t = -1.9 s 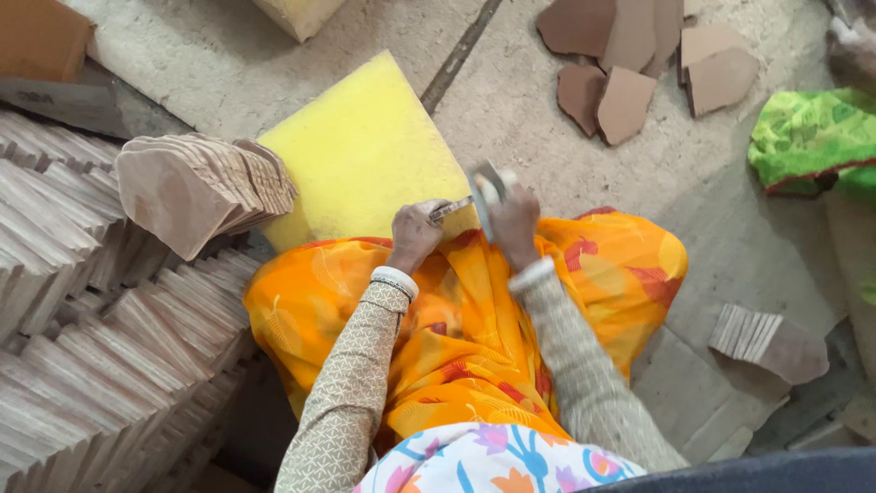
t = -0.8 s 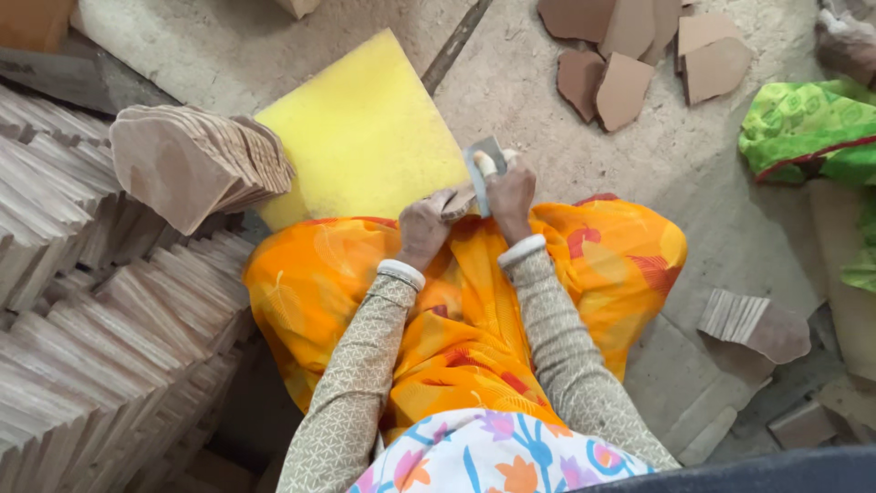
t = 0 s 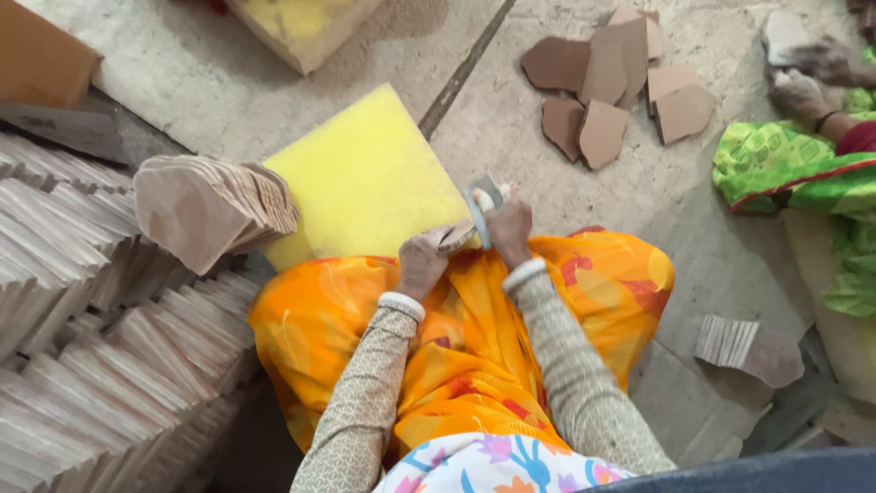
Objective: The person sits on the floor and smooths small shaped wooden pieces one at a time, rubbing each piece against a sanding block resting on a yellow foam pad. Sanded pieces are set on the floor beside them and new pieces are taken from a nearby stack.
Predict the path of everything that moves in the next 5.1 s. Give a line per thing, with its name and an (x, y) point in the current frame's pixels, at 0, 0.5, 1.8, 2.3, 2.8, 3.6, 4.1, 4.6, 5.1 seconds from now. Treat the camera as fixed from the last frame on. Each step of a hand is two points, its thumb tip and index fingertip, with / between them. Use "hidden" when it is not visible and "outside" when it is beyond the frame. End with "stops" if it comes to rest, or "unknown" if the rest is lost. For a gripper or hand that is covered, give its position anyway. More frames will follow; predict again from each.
small brown shaped wooden piece: (453, 236) (451, 233) (446, 231) (443, 229) (400, 209) (404, 207) stops
flat grey sanding block: (483, 207) (479, 222) (479, 218) (472, 219) (459, 221) (471, 222) (470, 224) (471, 226) (466, 230)
left hand: (444, 244)/(450, 228) (445, 238)/(449, 226) (451, 234)/(450, 218) (446, 227)/(450, 213) (398, 207)/(395, 203) (397, 200)/(392, 197) (400, 203)/(398, 198) stops
right hand: (478, 200)/(495, 205) (473, 199)/(480, 206) (475, 201)/(489, 203) (468, 195)/(478, 196) (456, 233)/(451, 223) (472, 197)/(461, 208) (475, 202)/(463, 211) (473, 203)/(460, 209) (466, 203)/(455, 207)

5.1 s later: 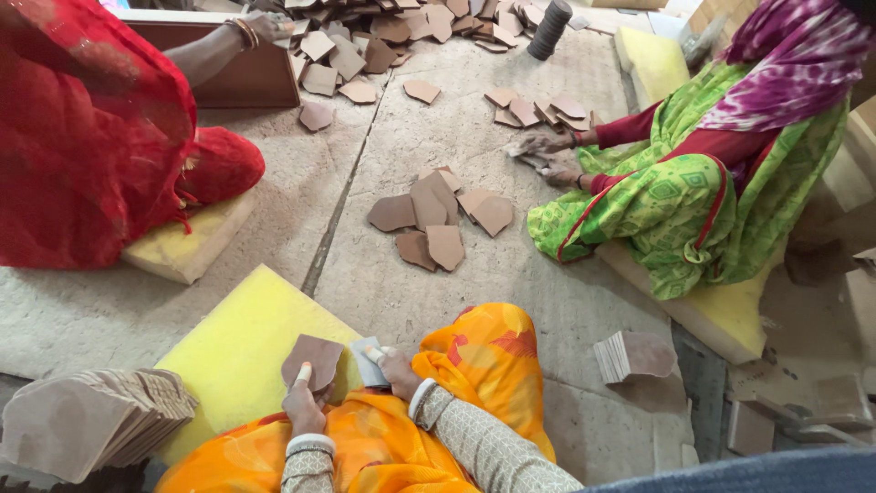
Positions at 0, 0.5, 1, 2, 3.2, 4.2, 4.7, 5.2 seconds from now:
small brown shaped wooden piece: (312, 362) (313, 361) (311, 354) (357, 264) hidden (328, 304) (360, 295) (324, 318)
flat grey sanding block: (368, 362) (376, 356) (366, 359) (392, 285) hidden (365, 310) (391, 307) (358, 323)
left hand: (305, 358)/(305, 358) (312, 355)/(315, 357) (311, 372)/(315, 369) (274, 434)/(264, 433) (328, 445)/(311, 450) (425, 436)/(421, 441) (297, 485)/(283, 475) outside
right hand: (359, 338)/(352, 346) (367, 330)/(360, 342) (368, 340)/(353, 340) (397, 257)/(395, 268) unknown

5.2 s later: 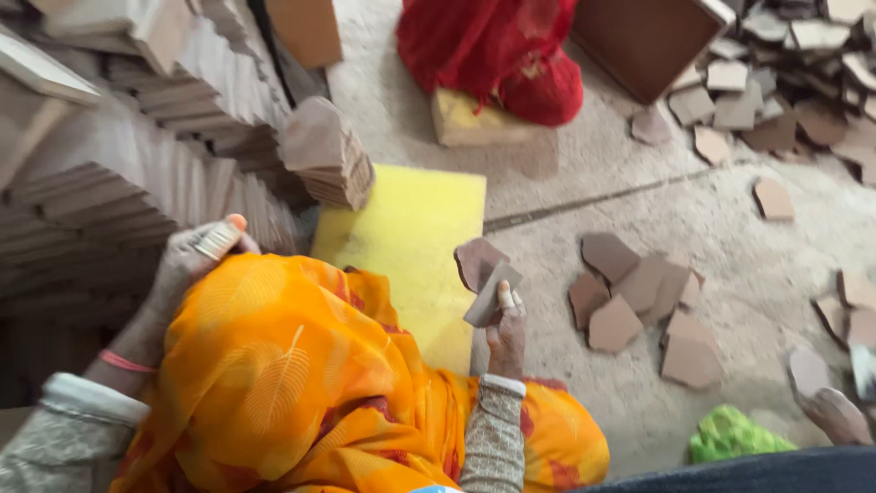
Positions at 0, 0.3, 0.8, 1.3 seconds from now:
small brown shaped wooden piece: (479, 263) (463, 263) (456, 271) (483, 312)
flat grey sanding block: (491, 294) (479, 293) (476, 298) (500, 344)
left hand: (244, 225)/(253, 252) (261, 210)/(251, 249) (251, 281)/(243, 275) (344, 301)/(343, 274)
right hand: (505, 282)/(498, 279) (493, 277)/(486, 274) (485, 280)/(478, 275) (510, 333)/(503, 324)

